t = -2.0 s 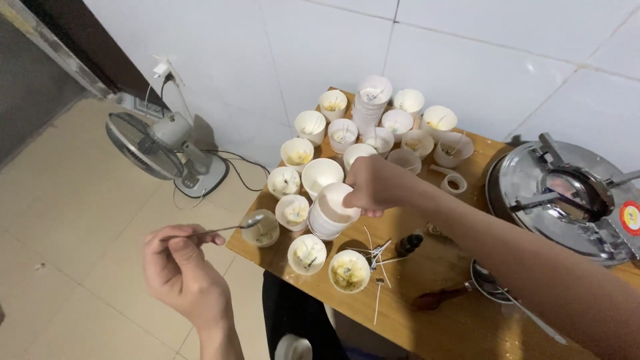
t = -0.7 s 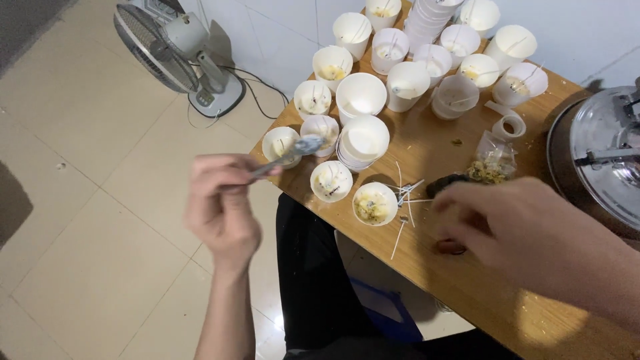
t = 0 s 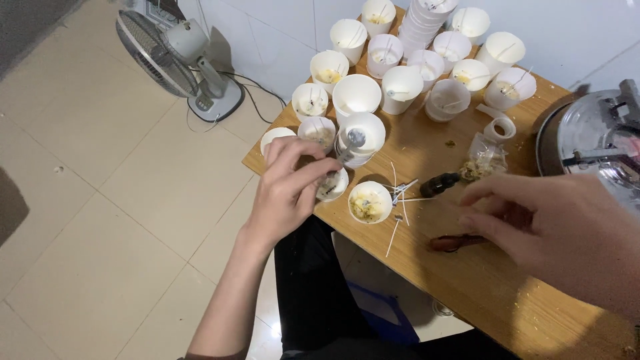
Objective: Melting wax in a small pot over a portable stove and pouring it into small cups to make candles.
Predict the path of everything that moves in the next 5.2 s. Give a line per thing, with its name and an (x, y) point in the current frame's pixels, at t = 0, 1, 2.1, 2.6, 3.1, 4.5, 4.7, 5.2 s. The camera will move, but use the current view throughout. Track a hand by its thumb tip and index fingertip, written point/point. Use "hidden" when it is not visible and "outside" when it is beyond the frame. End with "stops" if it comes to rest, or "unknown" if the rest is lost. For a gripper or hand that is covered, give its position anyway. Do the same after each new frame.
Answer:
long metal stirring spoon: (553, 259) (553, 259) (553, 259) (553, 259) (553, 259) (573, 239) (554, 254) (554, 254)
left hand: (319, 164)/(338, 166) (281, 224)/(275, 215) (269, 215)/(257, 217) (232, 213)/(220, 189) (230, 207)/(209, 158) (488, 248)/(488, 241) (480, 256)/(483, 248) (477, 263)/(478, 257)
right hand: (471, 219)/(467, 212) (626, 305)/(621, 275) (633, 324)/(631, 297) unknown

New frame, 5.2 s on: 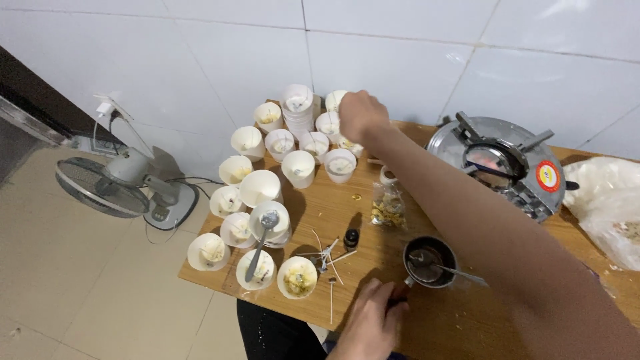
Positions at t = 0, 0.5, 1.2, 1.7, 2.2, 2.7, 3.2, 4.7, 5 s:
small metal pot with wooden handle: (429, 262) (432, 266) (434, 268) (439, 279) (466, 282) (491, 281) (500, 291) (524, 292) (527, 295)
long metal stirring spoon: (448, 269) (448, 269) (448, 269) (448, 269) (499, 294) (528, 306) (575, 323) (639, 343) (620, 338)
white paper candle cup with wick: (336, 102) (336, 102) (362, 75) (587, 306) (503, 316) stops
left hand: (403, 304)/(405, 296) (405, 311)/(400, 303) (403, 309)/(404, 299) (414, 338)/(415, 326) (442, 352)/(441, 341) (464, 351)/(464, 332) (454, 350)/(470, 330) (460, 333)/(481, 320) (462, 332)/(485, 326)
right hand: (362, 122)/(352, 131) (378, 99)/(374, 97) (383, 56)/(383, 55) (577, 284)/(593, 297) (539, 293)/(545, 275) (581, 293)/(567, 280) (595, 313)/(565, 305) outside/(637, 342) outside/(617, 344)

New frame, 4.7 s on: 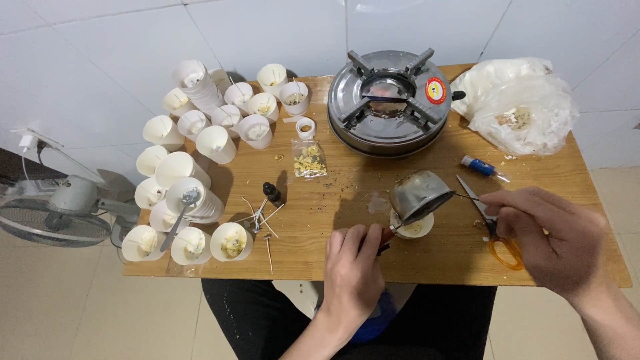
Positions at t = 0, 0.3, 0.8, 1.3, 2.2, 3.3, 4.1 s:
small metal pot with wooden handle: (421, 196) (422, 197) (426, 200) (424, 197) (413, 193) (397, 182) (335, 190)
long metal stirring spoon: (468, 197) (464, 201) (469, 205) (463, 209) hidden (475, 190) (355, 201)
left hand: (366, 244)/(378, 227) (366, 241)/(380, 230) (368, 240)/(385, 228) (375, 237)/(384, 231) (358, 247)/(378, 225) (358, 242)/(369, 222) (320, 238)/(309, 217)
right hand: (518, 201)/(488, 203) (500, 211)/(479, 210) (513, 213)/(485, 213) (509, 210)/(482, 217) (502, 202)/(474, 205) (533, 179)/(510, 182) (498, 201)/(493, 187)

